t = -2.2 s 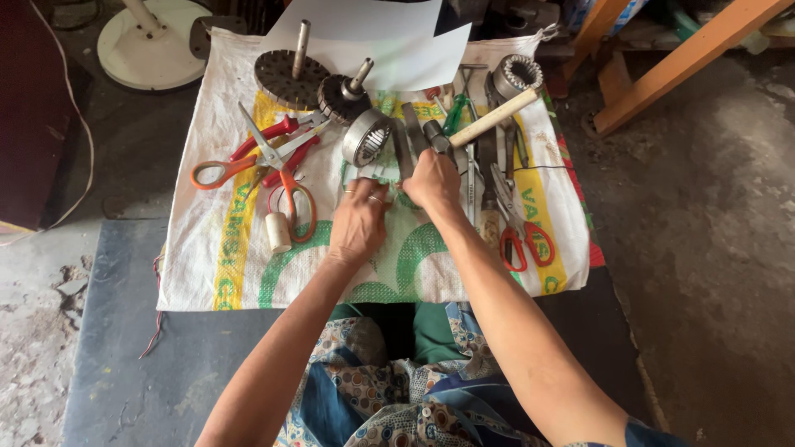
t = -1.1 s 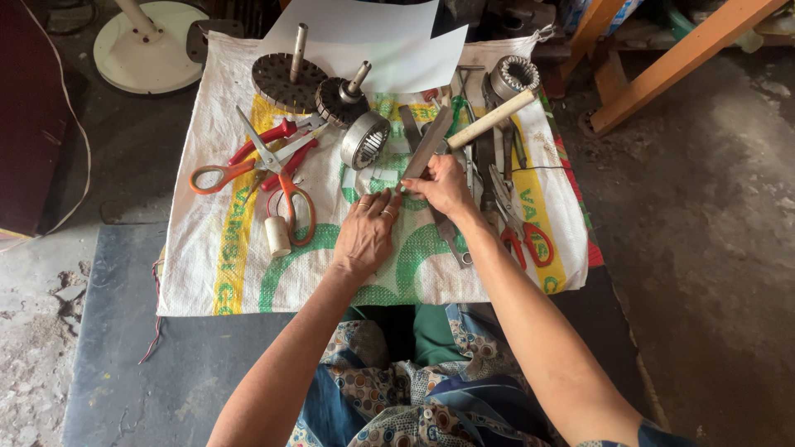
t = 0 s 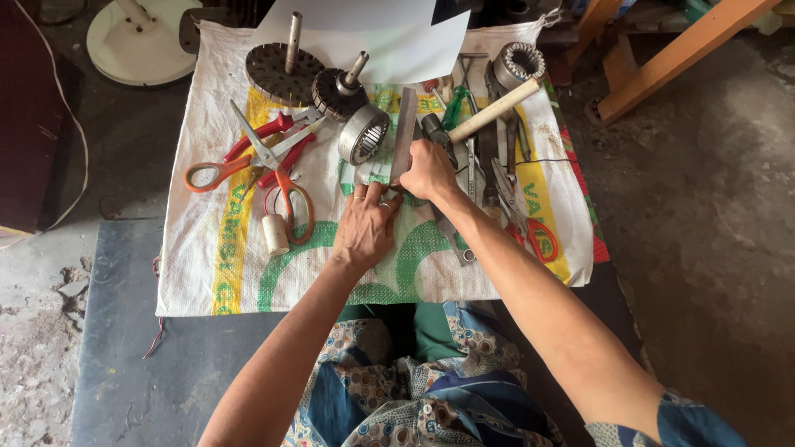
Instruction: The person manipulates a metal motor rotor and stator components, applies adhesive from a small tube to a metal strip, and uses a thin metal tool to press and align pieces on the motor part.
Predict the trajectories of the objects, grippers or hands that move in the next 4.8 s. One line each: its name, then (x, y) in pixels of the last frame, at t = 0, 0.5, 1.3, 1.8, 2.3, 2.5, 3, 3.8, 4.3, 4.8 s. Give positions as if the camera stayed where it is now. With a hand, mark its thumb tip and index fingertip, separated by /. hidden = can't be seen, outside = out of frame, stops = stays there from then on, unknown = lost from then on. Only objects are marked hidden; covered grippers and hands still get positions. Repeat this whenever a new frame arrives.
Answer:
flat steel strip: (404, 135) (403, 135) (406, 135) (414, 134) (415, 192) (423, 196) (423, 202) (421, 187) (420, 196) (419, 144)
left hand: (388, 217)/(399, 200) (389, 217)/(400, 199) (392, 218)/(401, 201) (389, 217)/(396, 197) (379, 213)/(368, 157) (381, 216)/(371, 155) (379, 210)/(365, 154) (378, 198)/(358, 145) (386, 197)/(361, 148) (395, 208)/(384, 163)
right hand: (400, 178)/(415, 168) (400, 176)/(413, 167) (393, 185)/(413, 168) (395, 179)/(404, 169) (408, 191)/(403, 192) (405, 195)/(404, 192) (399, 201)/(407, 198) (416, 188)/(409, 183) (406, 195)/(412, 188) (416, 183)/(423, 169)

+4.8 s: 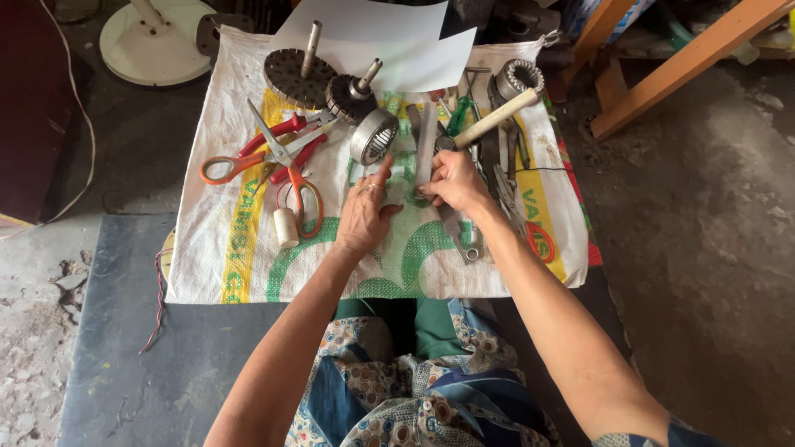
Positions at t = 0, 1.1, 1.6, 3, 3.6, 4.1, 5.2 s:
slotted silver stator ring: (374, 137) (374, 137) (374, 137) (374, 137) (374, 137) (374, 137) (397, 151)
left hand: (401, 208)/(392, 164) (395, 185)/(393, 183) (392, 182)/(394, 183) (392, 186)/(392, 183) (393, 192)/(392, 187) (393, 190)/(393, 189) (407, 135)/(399, 120)
right hand: (421, 186)/(427, 173) (406, 188)/(403, 177) (403, 195)/(399, 180) (406, 195)/(399, 186) (399, 195)/(397, 190) (399, 195)/(399, 191) (402, 169)/(406, 165)

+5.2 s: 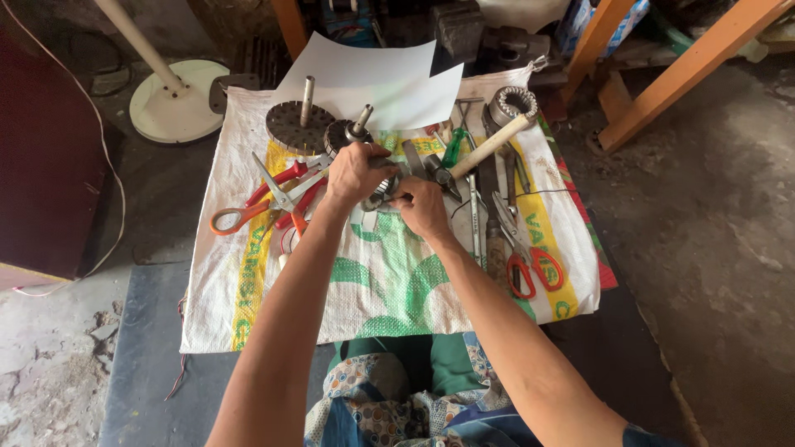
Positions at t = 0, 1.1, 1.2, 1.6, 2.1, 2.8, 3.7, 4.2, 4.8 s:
right hand: (394, 200)/(397, 197) (382, 205)/(385, 202) (383, 205)/(385, 202) (377, 210)/(386, 201) (386, 210)/(395, 207) (389, 203)/(391, 202) (383, 204)/(390, 202) stops

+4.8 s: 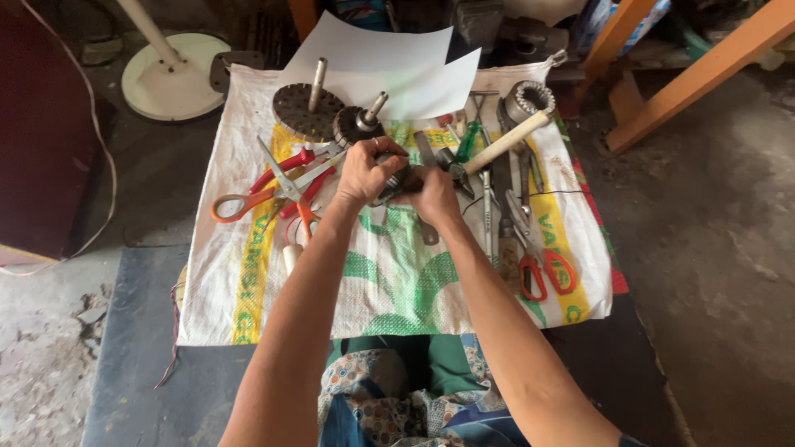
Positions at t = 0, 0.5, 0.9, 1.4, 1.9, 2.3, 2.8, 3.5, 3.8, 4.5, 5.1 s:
green-handled screwdriver: (467, 139) (467, 139) (467, 139) (467, 139) (467, 139) (476, 124) (461, 184) (429, 231) (439, 226) (434, 216) (419, 216)
left hand: (400, 162)/(402, 155) (397, 166)/(403, 157) (399, 165)/(404, 157) (390, 164)/(398, 147) (395, 166)/(402, 153) (394, 160)/(401, 150) (387, 155)/(394, 143) (386, 157)/(392, 147) (377, 151)/(386, 141) (384, 153)/(389, 145) (385, 145)/(387, 149)
right hand: (391, 200)/(403, 184) (389, 200)/(412, 175) (391, 193)/(407, 177) (390, 198)/(407, 178) (392, 193)/(404, 181) (456, 148)/(466, 130) (464, 198)/(468, 188) (444, 244)/(443, 231) (453, 237)/(452, 224) (452, 227)/(447, 218) (436, 227)/(433, 216)

